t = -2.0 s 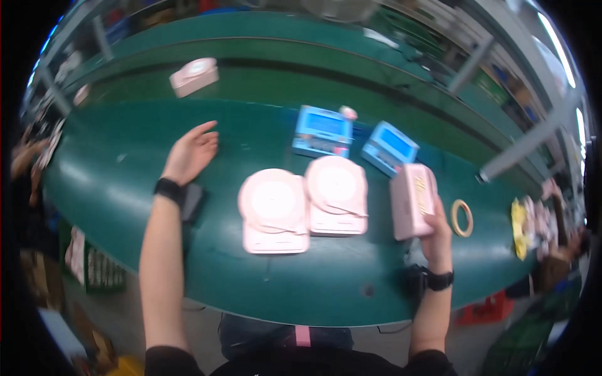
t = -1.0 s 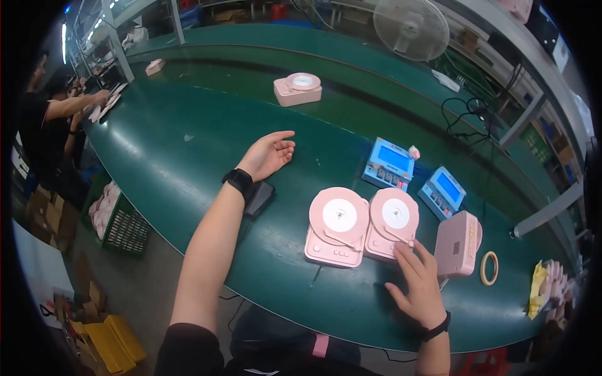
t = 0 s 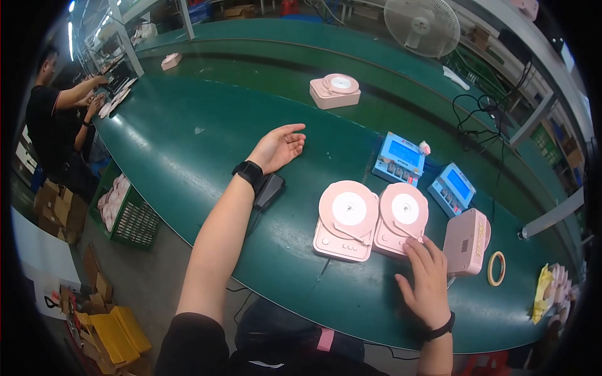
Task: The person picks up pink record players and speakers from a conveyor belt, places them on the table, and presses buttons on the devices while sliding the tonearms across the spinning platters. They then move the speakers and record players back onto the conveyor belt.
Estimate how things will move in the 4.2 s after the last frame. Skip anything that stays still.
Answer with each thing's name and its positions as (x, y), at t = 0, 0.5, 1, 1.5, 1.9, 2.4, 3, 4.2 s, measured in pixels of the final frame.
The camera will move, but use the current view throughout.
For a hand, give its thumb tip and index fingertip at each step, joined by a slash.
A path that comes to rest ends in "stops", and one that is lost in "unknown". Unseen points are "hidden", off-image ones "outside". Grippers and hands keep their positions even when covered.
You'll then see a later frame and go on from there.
pink record player speaker: (335, 91) (335, 91) (335, 91) (335, 91) (403, 116) (335, 120) (252, 227) (248, 214)
left hand: (292, 126)/(303, 126) (294, 126)/(304, 127) (299, 127)/(308, 127) (335, 132)/(331, 123) (375, 125)/(367, 95) (297, 132)/(294, 84) (283, 202)/(290, 161) (282, 204)/(308, 165)
right hand: (402, 280)/(408, 247) (400, 278)/(405, 248) (388, 267)/(390, 241) (380, 265)/(387, 237) (368, 268)/(379, 242) (373, 262)/(381, 239) (404, 243)/(395, 229) (415, 254)/(407, 235)

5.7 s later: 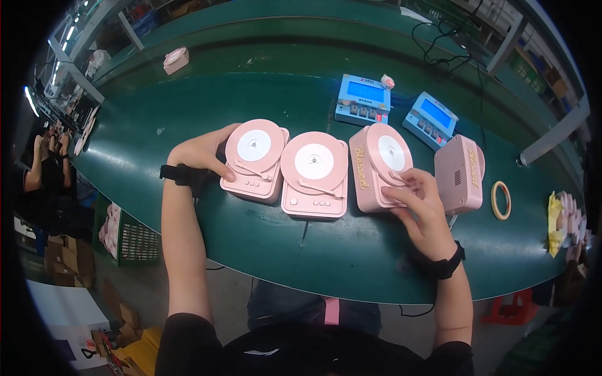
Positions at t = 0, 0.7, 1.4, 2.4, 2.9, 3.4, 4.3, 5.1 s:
pink record player speaker: (459, 175) (459, 175) (459, 175) (459, 175) (463, 160) (539, 111) (502, 108) (527, 127)
pink record player speaker: (380, 167) (381, 168) (412, 160) (436, 165) (436, 193) (516, 114) (487, 107) (514, 115)
pink record player speaker: (314, 175) (314, 175) (314, 175) (314, 175) (314, 175) (314, 175) (314, 175) (427, 203)
pink record player speaker: (254, 160) (255, 160) (256, 161) (280, 164) (278, 166) (287, 167) (287, 171) (357, 195)
left hand: (232, 183)/(253, 131) (232, 184)/(254, 131) (243, 184)/(253, 133) (263, 184)/(277, 137) (262, 187)/(275, 138) (272, 188)/(281, 136) (271, 193)/(280, 139) (284, 193)/(304, 142)
right hand: (397, 211)/(386, 192) (398, 210)/(388, 192) (416, 202)/(421, 161) (428, 193)/(456, 176) (447, 211)/(464, 194) (521, 137)/(536, 117) (495, 111)/(512, 98) (355, 244)/(339, 204)

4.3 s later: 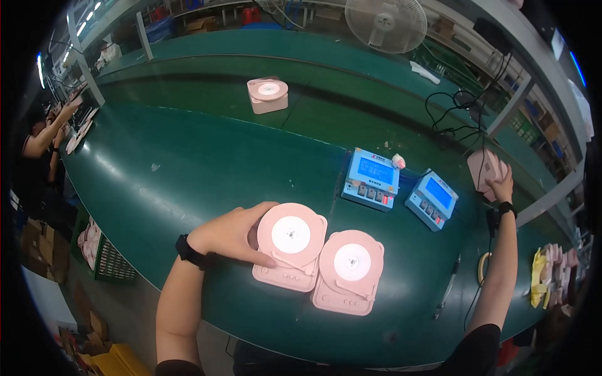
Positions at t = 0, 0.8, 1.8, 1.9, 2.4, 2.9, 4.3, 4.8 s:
pink record player speaker: (497, 172) (521, 196) (521, 196) (521, 196) (521, 196) (521, 196) (521, 196) hidden
pink record player speaker: (483, 172) (511, 188) stops
pink record player speaker: (349, 272) (420, 283) (415, 285) (415, 285) (407, 285) (413, 256) stops
pink record player speaker: (290, 245) (358, 277) (367, 283) stops
pink record player speaker: (268, 95) (268, 95) (323, 107) (327, 109) (280, 135) (297, 249) (312, 256) (316, 257)
left hand: (272, 265)/(285, 209) (287, 271)/(311, 221) (312, 120)/(301, 88) (315, 122)/(304, 90) (273, 137)/(253, 120) (249, 233)/(250, 203) (255, 251)/(271, 224) (258, 250)/(273, 222)
right hand: (490, 177)/(508, 162) (348, 316)/(339, 284) (361, 315)/(356, 287) (362, 312)/(357, 284) (386, 323)/(405, 277) (402, 289)/(422, 246) (420, 286)/(435, 236) (426, 285)/(439, 234)

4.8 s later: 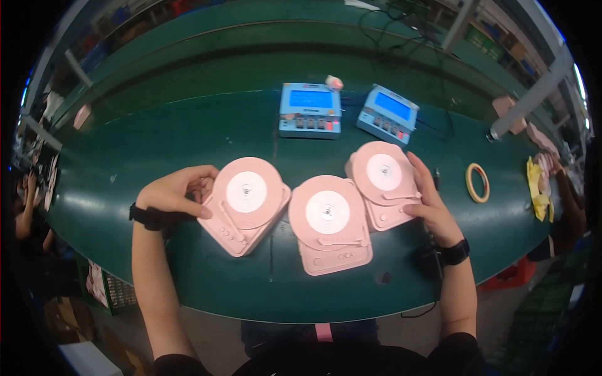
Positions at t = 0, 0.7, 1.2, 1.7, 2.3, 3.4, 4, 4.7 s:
left hand: (210, 220)/(222, 188) (219, 200)/(223, 176) (218, 201)/(224, 178) (223, 198)/(228, 178) (222, 199)/(226, 178) (219, 198)/(224, 176) (220, 199)/(224, 176) (235, 246)/(234, 177)
right hand: (406, 212)/(407, 153) (400, 210)/(398, 159) (400, 212)/(396, 163) (401, 212)/(398, 166) (389, 243)/(378, 227) (390, 233)/(380, 217) stops

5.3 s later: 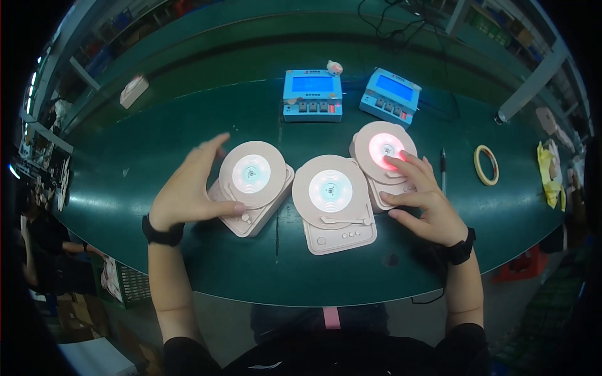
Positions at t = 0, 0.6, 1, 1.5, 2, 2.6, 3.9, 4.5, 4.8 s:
pink record player speaker: (385, 164) (386, 162) (400, 149) (403, 147) (421, 146) stops
left hand: (243, 213)/(231, 144) (337, 284)/(341, 258) (339, 269)/(338, 253) (344, 268)/(344, 250) (347, 264)/(353, 242) (356, 246)/(350, 196) (343, 250)/(345, 208) (322, 244)/(311, 201) (324, 234)/(299, 183)
right hand: (395, 216)/(384, 198) (391, 212)/(385, 195) (411, 196)/(421, 169) (421, 193)/(429, 160) (432, 177)/(442, 136) (433, 171)/(444, 134) (426, 176)/(438, 134) (422, 179)/(438, 137) (421, 178)/(437, 137)

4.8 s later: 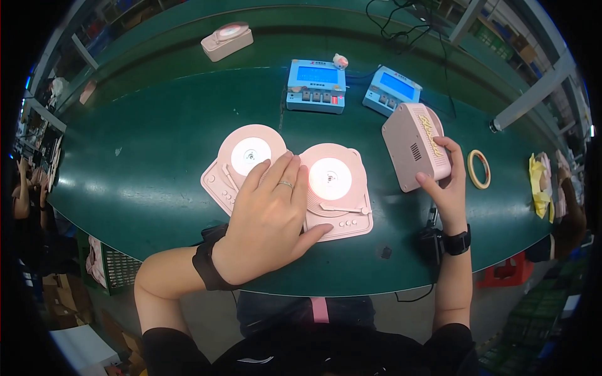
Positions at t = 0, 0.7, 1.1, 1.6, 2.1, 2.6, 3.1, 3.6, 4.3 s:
pink record player speaker: (228, 41) (228, 41) (228, 41) (228, 41) (300, 32) (224, 98) (193, 126) (200, 126) (209, 125)
left hand: (321, 223)/(300, 170) (314, 218)/(310, 149) (311, 220)/(306, 147) (224, 64)/(203, 40) (284, 49)/(271, 29) (202, 128)/(186, 87) (209, 153)/(187, 109) (192, 149)/(185, 116) (188, 146)/(185, 112)

